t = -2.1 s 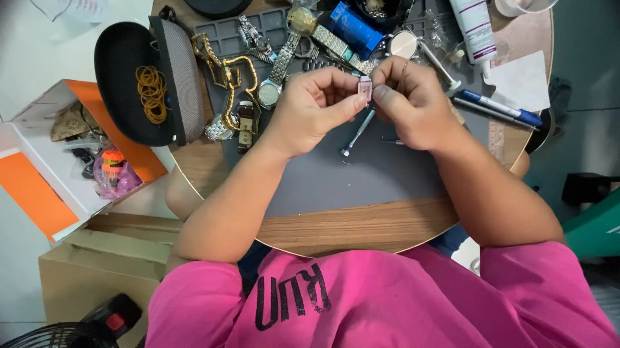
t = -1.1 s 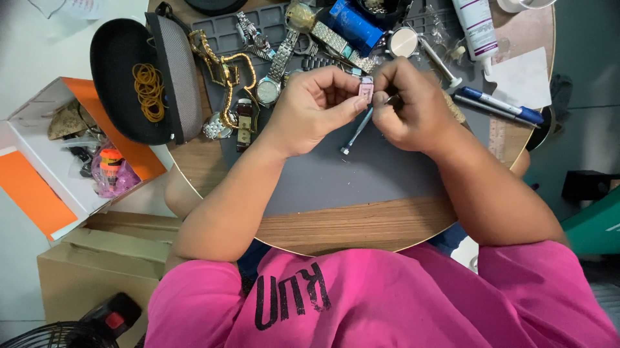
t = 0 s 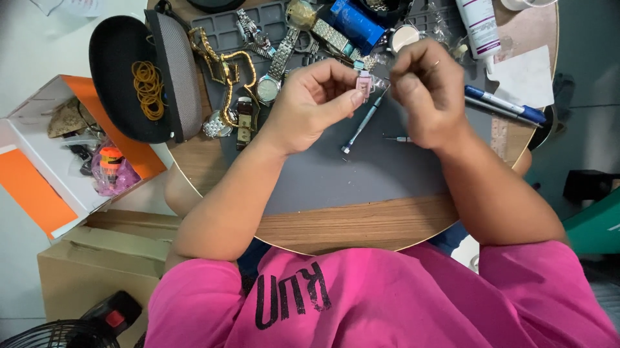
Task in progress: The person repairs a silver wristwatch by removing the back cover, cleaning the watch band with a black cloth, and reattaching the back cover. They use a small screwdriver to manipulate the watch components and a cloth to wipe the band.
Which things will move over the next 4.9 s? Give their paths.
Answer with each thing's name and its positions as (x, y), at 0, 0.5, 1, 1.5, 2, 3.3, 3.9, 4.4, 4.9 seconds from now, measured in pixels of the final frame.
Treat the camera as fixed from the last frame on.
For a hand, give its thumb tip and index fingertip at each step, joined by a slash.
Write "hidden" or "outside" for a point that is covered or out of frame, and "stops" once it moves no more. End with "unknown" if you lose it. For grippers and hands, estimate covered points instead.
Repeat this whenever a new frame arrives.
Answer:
silver and pink wristwatch: (363, 84) (362, 86) (363, 91) (361, 112) (360, 217) (339, 159) (349, 152) (344, 144) (351, 131)
small silver screwdriver with purple cap: (365, 121) (365, 121) (365, 121) (365, 121) (365, 121) (366, 124) (408, 96) (407, 86) (407, 86)
metal tweezers: hidden hidden hidden hidden (403, 237) (358, 153) hidden hidden hidden
left hand: (360, 97)/(362, 88) (358, 88)/(364, 86) (358, 96)/(364, 94) (358, 118)/(359, 122) (355, 208)/(367, 214) (321, 149)/(328, 155) (347, 118)/(341, 131) (352, 111)/(347, 128) (349, 105)/(357, 113)
right hand: (404, 75)/(398, 74) (371, 82)/(373, 64) (371, 92)/(374, 79) (384, 111)/(384, 74) (375, 210)/(361, 200) (366, 137)/(361, 130) (409, 124)/(406, 107) (422, 125)/(422, 108) (364, 113)/(366, 98)

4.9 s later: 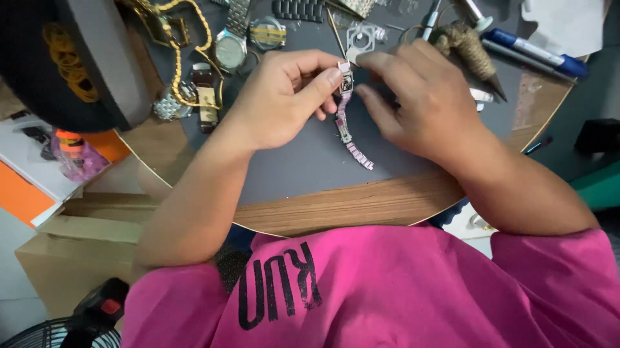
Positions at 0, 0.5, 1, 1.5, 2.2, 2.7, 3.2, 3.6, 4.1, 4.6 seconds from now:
silver and pink wristwatch: (343, 108) (344, 101) (343, 95) (343, 99) (338, 105) (337, 106) (336, 102) (337, 98) (337, 99) (339, 102)
small silver screwdriver with purple cap: (430, 21) (430, 21) (430, 21) (430, 21) (430, 21) (431, 41) (443, 39) (418, 55) (414, 52) (421, 30)
metal tweezers: hidden (425, 59) (424, 62) (427, 70) (455, 81) stops
left hand: (339, 74)/(350, 83) (340, 75)/(350, 71) (340, 85)/(351, 68) (339, 84)/(350, 65) (336, 86)/(347, 69) (336, 89)/(348, 75) (334, 87)/(346, 75) (333, 84)/(343, 73) (334, 84)/(346, 72) (336, 85)/(349, 73)
right hand: (360, 83)/(362, 62) (449, 25)/(441, 12) (432, 86)/(431, 77) (447, 84)/(449, 79) (462, 75)/(416, 79) (442, 66)/(416, 66) (426, 53)/(449, 25) (397, 67)/(415, 48) (394, 61)/(415, 46) (403, 34)/(418, 29)

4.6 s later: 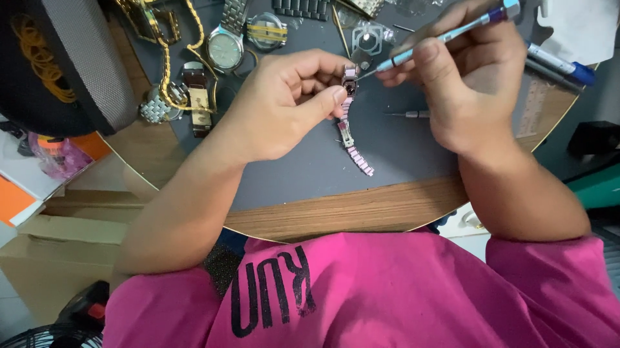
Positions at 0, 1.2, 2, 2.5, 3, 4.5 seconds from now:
silver and pink wristwatch: (346, 112) (358, 119) (341, 122) (344, 128) (342, 125) (343, 122)
small silver screwdriver with purple cap: (441, 40) (433, 100) stops
black cloth: hidden hidden hidden (471, 195) (411, 176) (363, 123)
left hand: (343, 94)/(357, 81) (348, 89)/(354, 84) (336, 86)/(350, 76) (343, 89)/(352, 87) (343, 88)/(353, 87) (338, 96)/(358, 67)
right hand: (420, 42)/(434, 36) (455, 70)/(463, 61) unknown

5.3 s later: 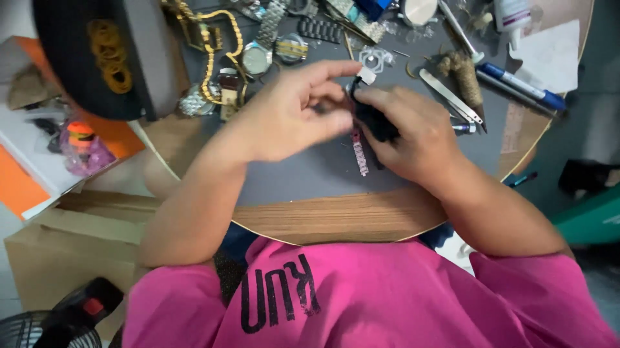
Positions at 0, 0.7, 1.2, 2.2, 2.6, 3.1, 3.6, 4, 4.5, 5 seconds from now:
silver and pink wristwatch: (357, 140) (365, 193) stops
black cloth: (376, 120) (344, 150) (381, 150) stops
left hand: (349, 120)/(362, 69) (283, 117)/(305, 106) (382, 175)/(423, 181) outside (418, 158)/(448, 152) outside/(425, 267) (596, 259)/(465, 194) unknown
right hand: (359, 115)/(357, 97) (330, 208)/(335, 138) outside/(282, 289) outside/(289, 271) (382, 287)/(327, 189) unknown

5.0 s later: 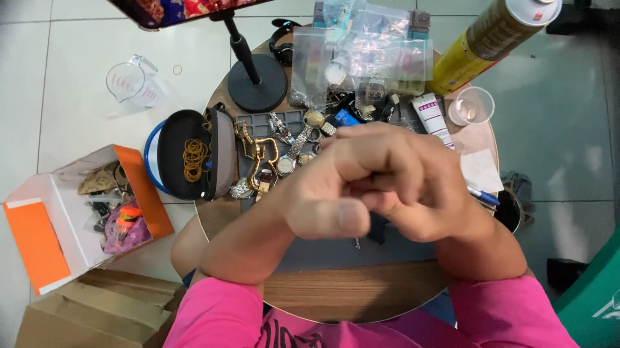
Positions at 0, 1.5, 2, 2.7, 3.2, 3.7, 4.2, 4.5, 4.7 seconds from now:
left hand: (366, 210)/(400, 196) (290, 225)/(356, 186) (306, 245)/(377, 184) (421, 323)/(457, 272) (446, 284)/(457, 240) outside (522, 347)/(519, 317) (405, 273)/(440, 270) (370, 244)/(405, 250)
right hand: (371, 206)/(350, 148) (367, 189)/(372, 178) (371, 168)/(370, 174) (339, 179)/(322, 169) (331, 217)/(309, 215) (190, 324)/(195, 307) (331, 291)/(316, 268) (354, 311)/(337, 272) (340, 297)/(339, 253)

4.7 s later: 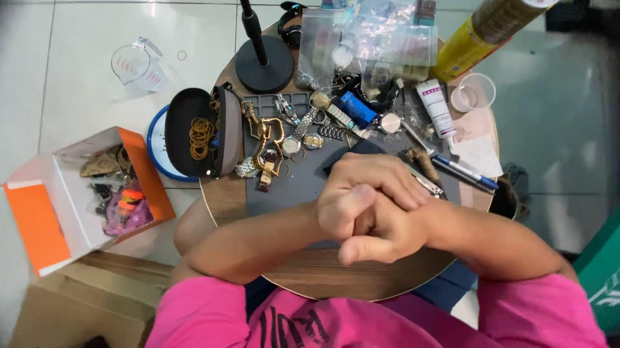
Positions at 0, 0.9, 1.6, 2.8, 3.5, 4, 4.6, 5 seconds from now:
left hand: (382, 202)/(413, 215) (308, 223)/(316, 211) (283, 226)/(284, 219) (290, 227)/(291, 221) (234, 249)/(203, 246) (246, 247)/(252, 243) (246, 253)/(257, 253) (250, 253)/(250, 261)
right hand: (349, 261)/(347, 224) (382, 229)/(375, 219) (422, 196)/(422, 186) (397, 191)/(407, 173) (466, 242)/(468, 247) (444, 256)/(439, 262) (447, 260)/(442, 270) (454, 261)/(468, 274)

